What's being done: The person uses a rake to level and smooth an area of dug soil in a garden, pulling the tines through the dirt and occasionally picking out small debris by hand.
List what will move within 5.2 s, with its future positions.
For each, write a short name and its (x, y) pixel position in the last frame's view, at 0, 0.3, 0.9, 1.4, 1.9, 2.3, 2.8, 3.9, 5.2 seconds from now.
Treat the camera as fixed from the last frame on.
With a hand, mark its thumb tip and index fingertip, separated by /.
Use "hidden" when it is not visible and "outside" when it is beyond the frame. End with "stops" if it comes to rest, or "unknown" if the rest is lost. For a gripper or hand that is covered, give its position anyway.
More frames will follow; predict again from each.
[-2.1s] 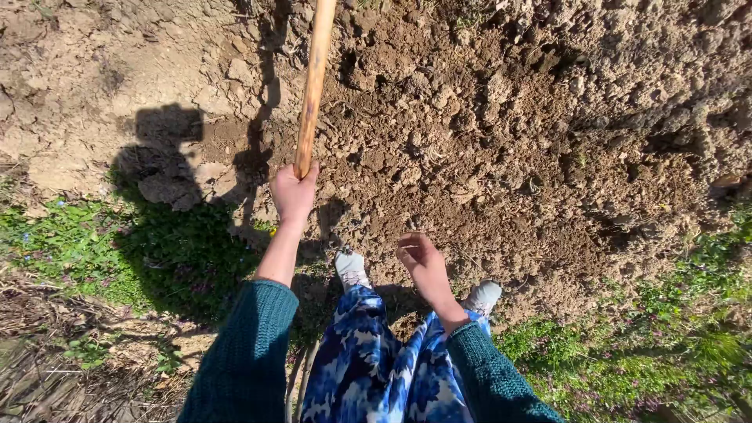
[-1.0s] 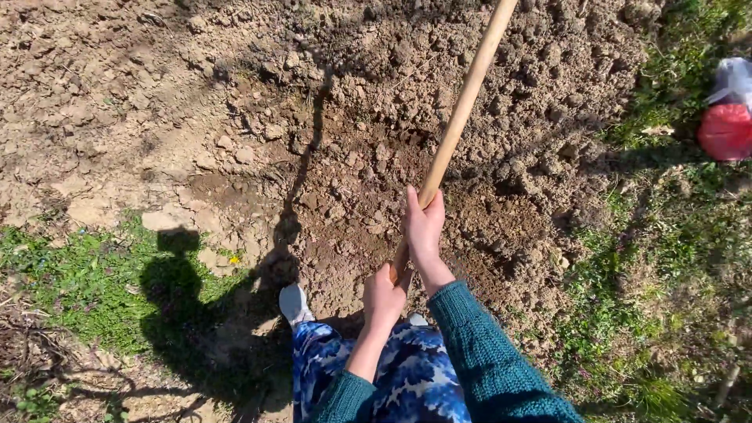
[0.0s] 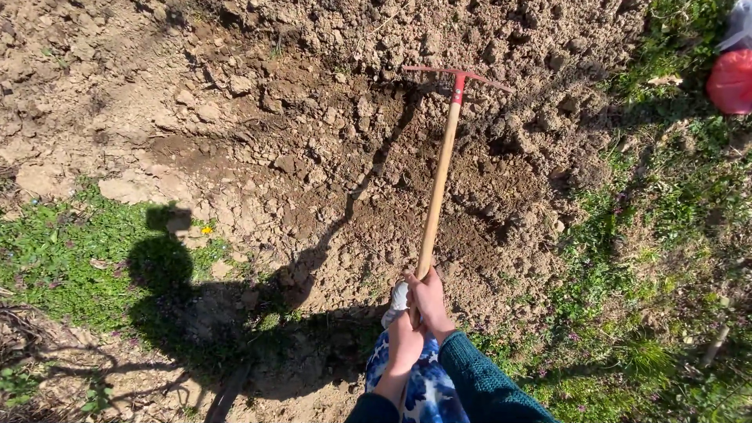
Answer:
red metal rake with wooden handle: (438, 192) (433, 222) (444, 199) (444, 193) (442, 200) (444, 216) (447, 193) (476, 228) (568, 224)
left hand: (421, 322)/(421, 326) (429, 314)/(422, 313) (443, 259)/(439, 271) (443, 262)/(437, 272) (439, 269)/(436, 277) (442, 302)/(430, 315) (445, 266)/(438, 275) (463, 322)/(456, 328) (581, 296)/(574, 304)
right hand: (405, 275)/(412, 273) (415, 242)/(431, 230) (429, 206)/(441, 202) (434, 197)/(443, 184) (433, 205)/(440, 191) (434, 230)/(442, 217) (436, 202)/(445, 189) (463, 236)/(471, 225) (547, 226)/(554, 220)

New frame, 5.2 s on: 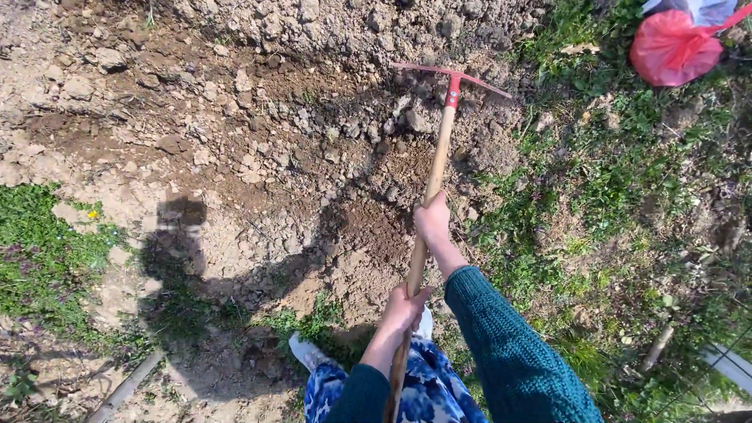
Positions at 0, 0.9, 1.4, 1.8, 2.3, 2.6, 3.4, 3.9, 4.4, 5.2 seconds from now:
red metal rake with wooden handle: (430, 206) (430, 209) (440, 228) (436, 209) (436, 221) (447, 241) (438, 214) (445, 233) (448, 286) outside
left hand: (431, 287)/(424, 295) (435, 287)/(430, 292) (438, 325)/(425, 329) (438, 282)/(431, 289) (443, 294)/(439, 298) (454, 338)/(444, 337) (442, 288)/(434, 293) (447, 325)/(438, 324) (430, 353)/(432, 354) outside
right hand: (416, 209)/(427, 203) (420, 216)/(428, 204) (426, 242)/(434, 231) (425, 215)/(435, 204) (426, 223)/(435, 213) (437, 252)/(444, 239) (427, 218)/(437, 207) (433, 242)/(441, 230) (426, 300)/(437, 303) (534, 276)/(522, 257)

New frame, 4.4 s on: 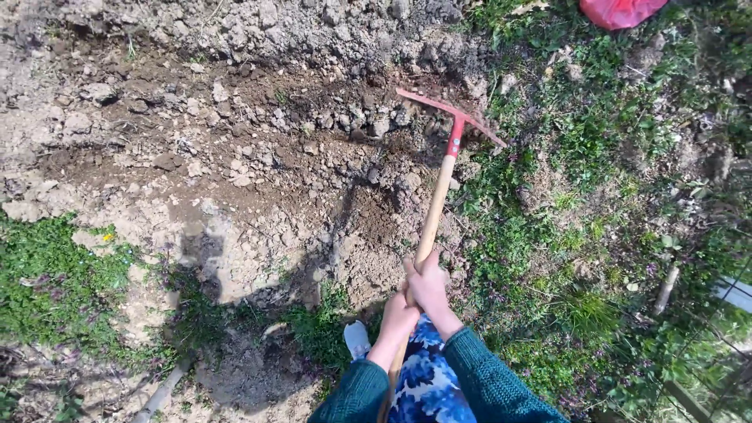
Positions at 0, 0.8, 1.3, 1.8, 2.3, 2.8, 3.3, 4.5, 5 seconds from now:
red metal rake with wooden handle: (425, 244) (390, 381) (395, 379) (414, 395) (428, 387) (419, 351) (394, 281) (353, 151) (388, 122)
left hand: (416, 308)/(419, 309) outside outside outside outside (408, 406)/(389, 408) (403, 334)/(393, 340) (343, 218)/(345, 239) (389, 177)/(391, 205)
right hand: (406, 260)/(417, 261) (471, 203)/(463, 191) (517, 228)/(513, 220) (611, 280)/(611, 279) (730, 340)/(718, 339) (459, 352)/(437, 347) (377, 310)/(370, 307) (340, 145)/(352, 144) (380, 124)/(388, 123)

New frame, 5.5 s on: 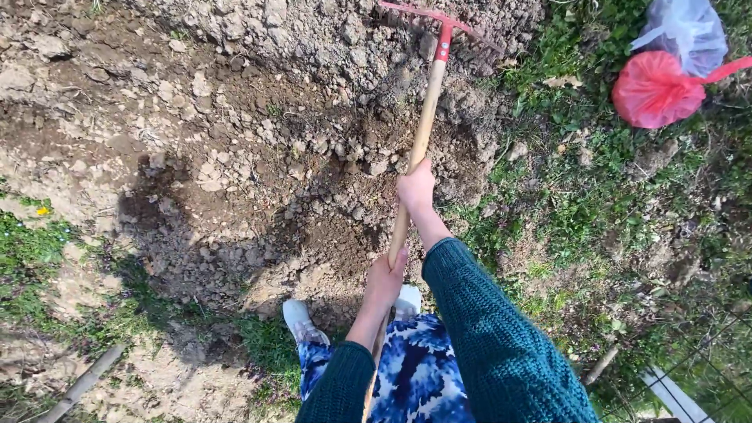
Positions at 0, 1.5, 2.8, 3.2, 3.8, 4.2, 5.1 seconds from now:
red metal rake with wooden handle: (412, 176) (398, 173) (413, 218) (350, 212) (235, 165) (218, 141) (249, 150)
left hand: (408, 253)/(403, 274) (375, 259)/(376, 280) (393, 310)/(383, 330) (339, 291)/(338, 312) (201, 279)/(213, 299) (185, 251)/(192, 270) (226, 259)/(233, 270)
right hand: (397, 180)/(410, 169) (386, 182)/(399, 165) (400, 227)/(411, 214) (333, 226)/(341, 225) (230, 180)/(243, 175) (210, 155)/(222, 153) (230, 172)/(240, 165)

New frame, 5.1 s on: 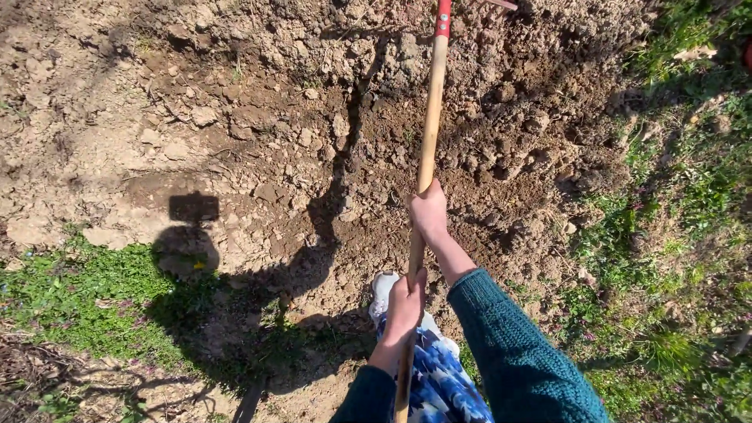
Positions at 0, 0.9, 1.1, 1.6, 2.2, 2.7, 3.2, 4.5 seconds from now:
red metal rake with wooden handle: (424, 176) (433, 162) (435, 164) (431, 160) (433, 167) (429, 152) stops
left hand: (418, 282)/(424, 291) (430, 261)/(425, 281) (433, 264)/(429, 283) (425, 262)/(422, 281) (428, 279)/(420, 301) (422, 227)/(424, 250) (422, 236)/(423, 259) (425, 227)/(424, 256)
right hand: (412, 200)/(418, 192) (425, 176)/(433, 157) (426, 175)/(439, 153) (423, 169)/(430, 155) (421, 181)/(430, 163) (425, 164)/(429, 152) stops

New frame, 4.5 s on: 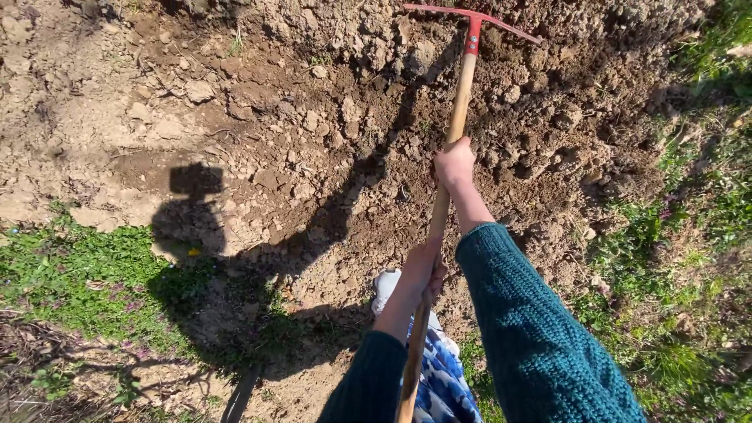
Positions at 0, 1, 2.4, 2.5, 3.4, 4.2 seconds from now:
red metal rake with wooden handle: (451, 153) (379, 164) (303, 121) (298, 119) (308, 110) (283, 150)
left hand: (440, 231)/(438, 263) (360, 253)/(366, 283) (278, 223)/(288, 230) (273, 220)/(284, 232) (288, 207)/(294, 228) (250, 249)/(247, 279)
right hand: (443, 163)/(451, 147) (365, 166)/(381, 157) (284, 129)/(299, 120) (284, 128)/(299, 119) (299, 133)/(311, 110) (282, 168)/(297, 149)

